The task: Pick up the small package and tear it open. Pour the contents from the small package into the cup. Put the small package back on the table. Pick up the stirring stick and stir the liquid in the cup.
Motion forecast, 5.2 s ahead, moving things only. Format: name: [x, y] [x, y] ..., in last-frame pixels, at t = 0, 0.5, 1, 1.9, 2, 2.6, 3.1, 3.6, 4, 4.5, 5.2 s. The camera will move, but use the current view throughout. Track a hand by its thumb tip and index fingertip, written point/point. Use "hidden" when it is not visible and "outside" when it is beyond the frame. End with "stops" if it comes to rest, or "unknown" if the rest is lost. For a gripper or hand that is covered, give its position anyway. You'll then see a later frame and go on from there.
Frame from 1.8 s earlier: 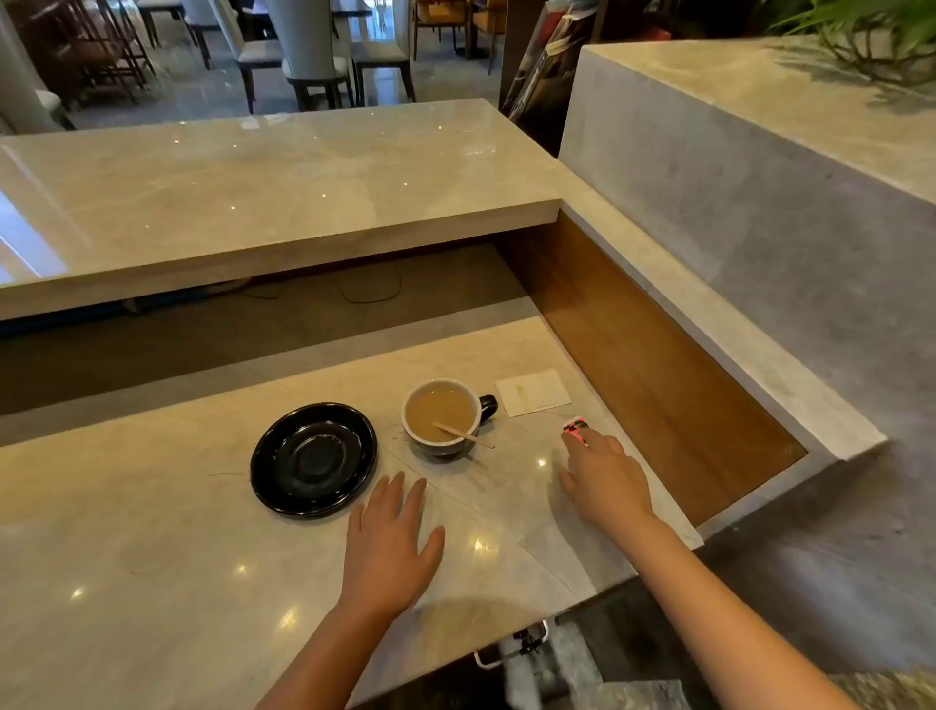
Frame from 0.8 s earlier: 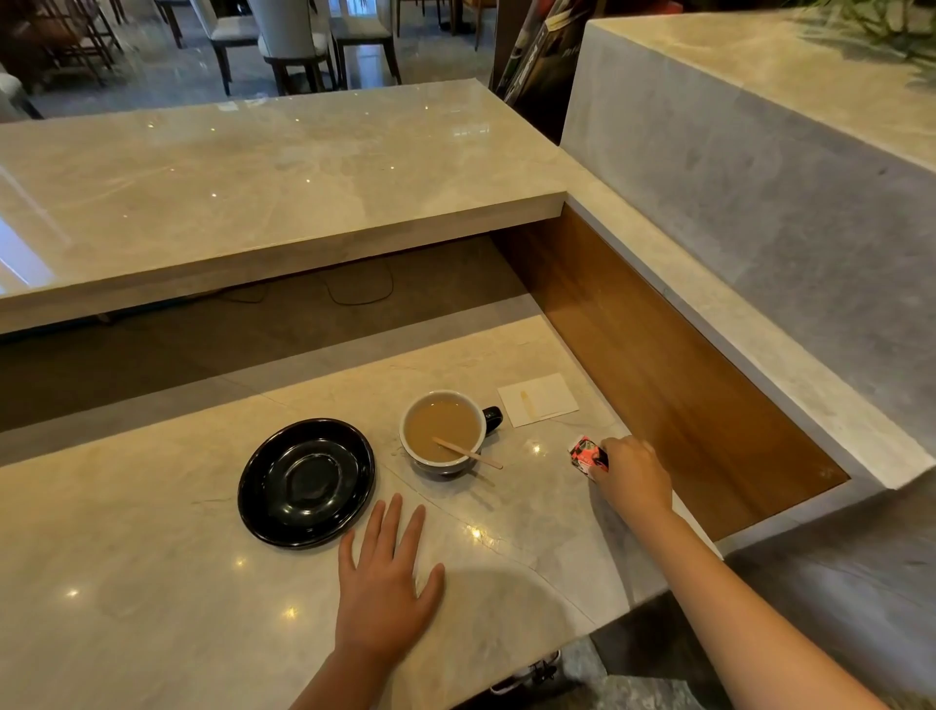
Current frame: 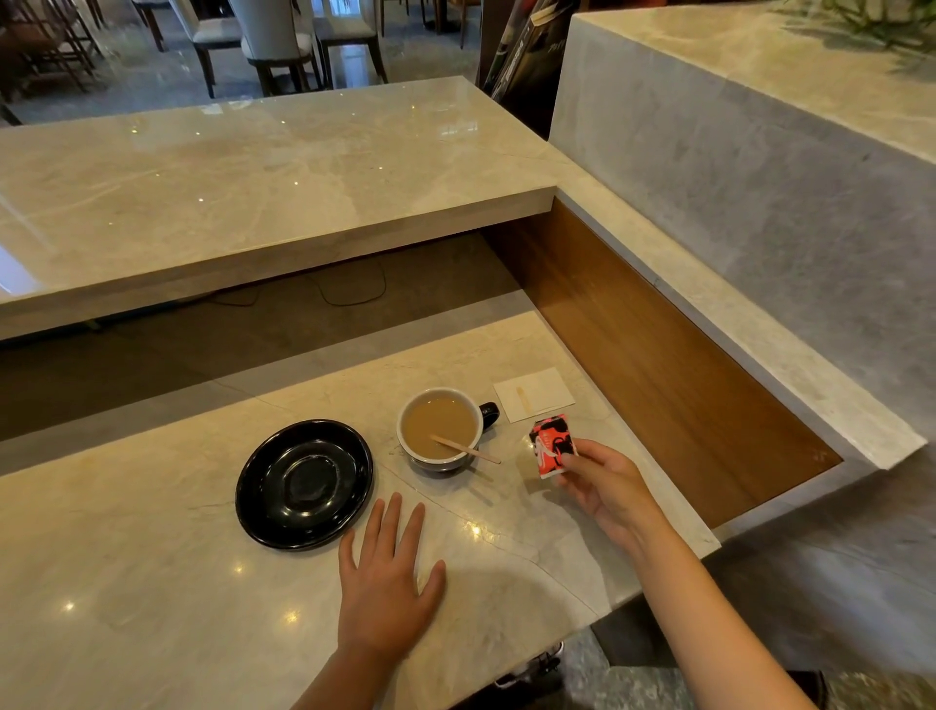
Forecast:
small red and black packet: [551, 445] [528, 406] [473, 393] [471, 388] [480, 383] [524, 387] [588, 442] [583, 446] stops
wooden stirring stick: [465, 448] [465, 448] [465, 448] [465, 448] [465, 448] [465, 448] [465, 448] [465, 448] [465, 448] [465, 448] [479, 410]
right hand: [558, 461]/[552, 445] [529, 420]/[534, 395] [492, 399]/[479, 375] [497, 399]/[493, 388] [502, 397]/[500, 386] [546, 400]/[547, 387] [605, 443]/[603, 430] [597, 469]/[593, 437] [581, 472]/[581, 445] [491, 464]/[484, 442] [495, 408]/[486, 401]

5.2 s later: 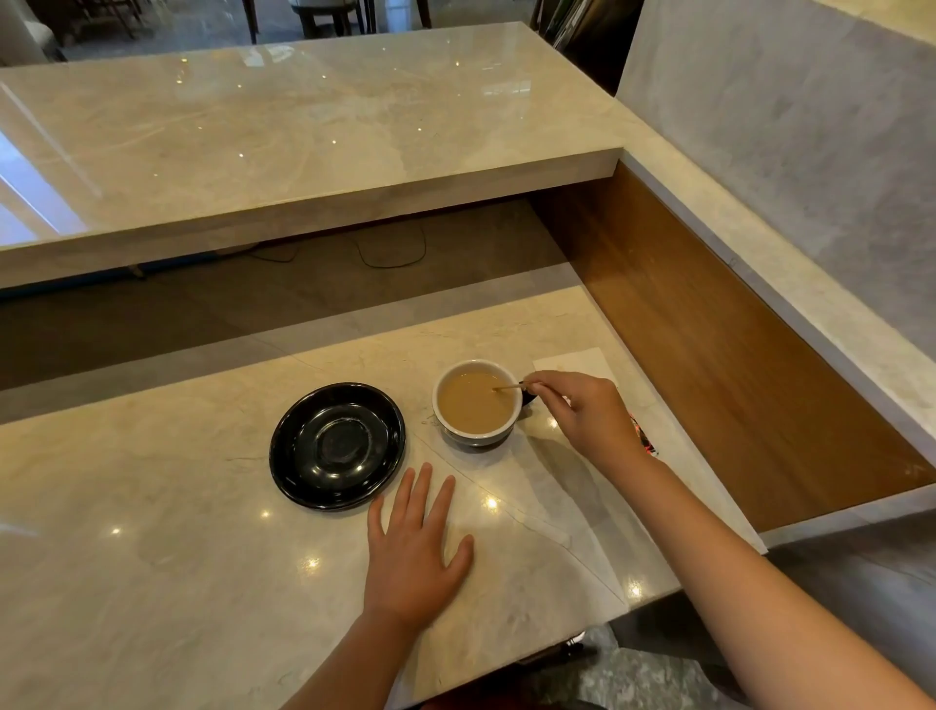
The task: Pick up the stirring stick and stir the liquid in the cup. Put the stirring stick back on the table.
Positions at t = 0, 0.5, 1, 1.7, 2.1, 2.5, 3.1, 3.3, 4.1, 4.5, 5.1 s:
wooden stirring stick: [519, 386] [502, 413] [509, 388] [495, 393] [515, 391] [505, 408] [508, 384] [514, 396] [495, 376] [510, 409] [545, 407]
right hand: [538, 386]/[528, 378] [519, 407]/[506, 400] [524, 382]/[513, 377] [519, 386]/[503, 381] [529, 391]/[520, 385] [517, 386]/[506, 396] [523, 377]/[515, 377] [526, 385]/[519, 388] [512, 369]/[504, 368] [521, 401]/[513, 400] [585, 388]/[572, 396]

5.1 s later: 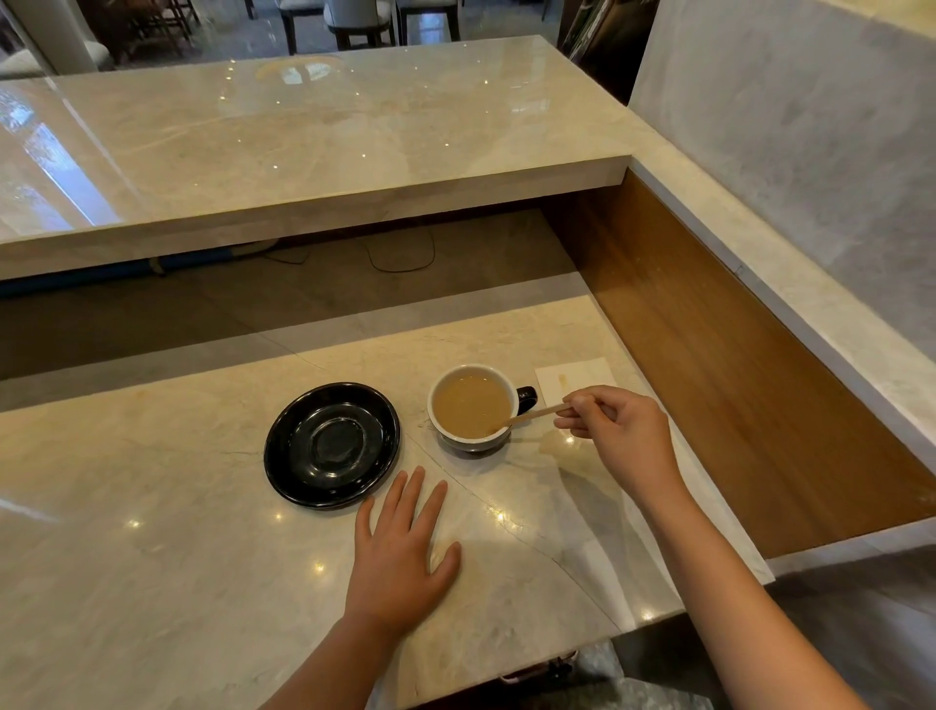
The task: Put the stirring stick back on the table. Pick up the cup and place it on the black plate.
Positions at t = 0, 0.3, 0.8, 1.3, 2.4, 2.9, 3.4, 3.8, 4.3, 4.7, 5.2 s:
wooden stirring stick: [538, 413] [567, 400] [587, 379] [570, 410] hidden [583, 452] stops
black cup with white rim: [472, 407] [472, 407] [472, 407] [472, 407] [472, 407] [472, 408] [480, 411] [478, 411] [426, 391] [357, 399] [318, 420]
right hand: [580, 395]/[564, 403] [632, 393]/[616, 394] [613, 403]/[603, 388] [597, 472]/[586, 448] [521, 400]/[517, 366] [507, 395]/[499, 380] [519, 399]/[491, 388] [515, 402]/[497, 387] [466, 374]/[444, 364] [406, 378]/[378, 374] [363, 396]/[340, 392]

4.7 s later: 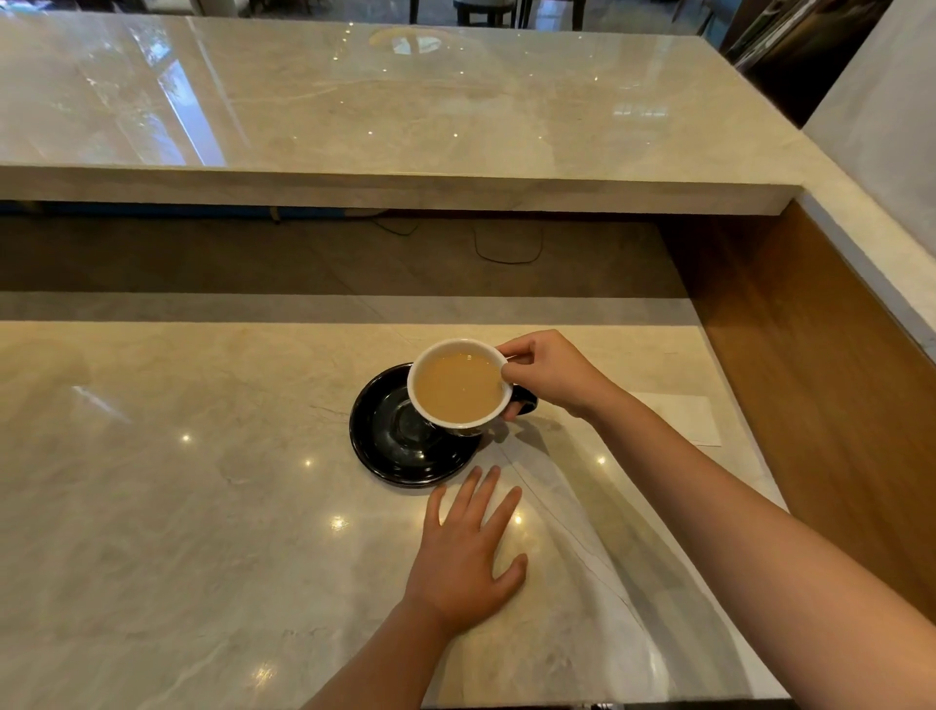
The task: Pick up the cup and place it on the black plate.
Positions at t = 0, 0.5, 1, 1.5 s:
black cup with white rim: [459, 386] [414, 398] stops
right hand: [508, 376]/[480, 365] [459, 383]/[436, 374] stops

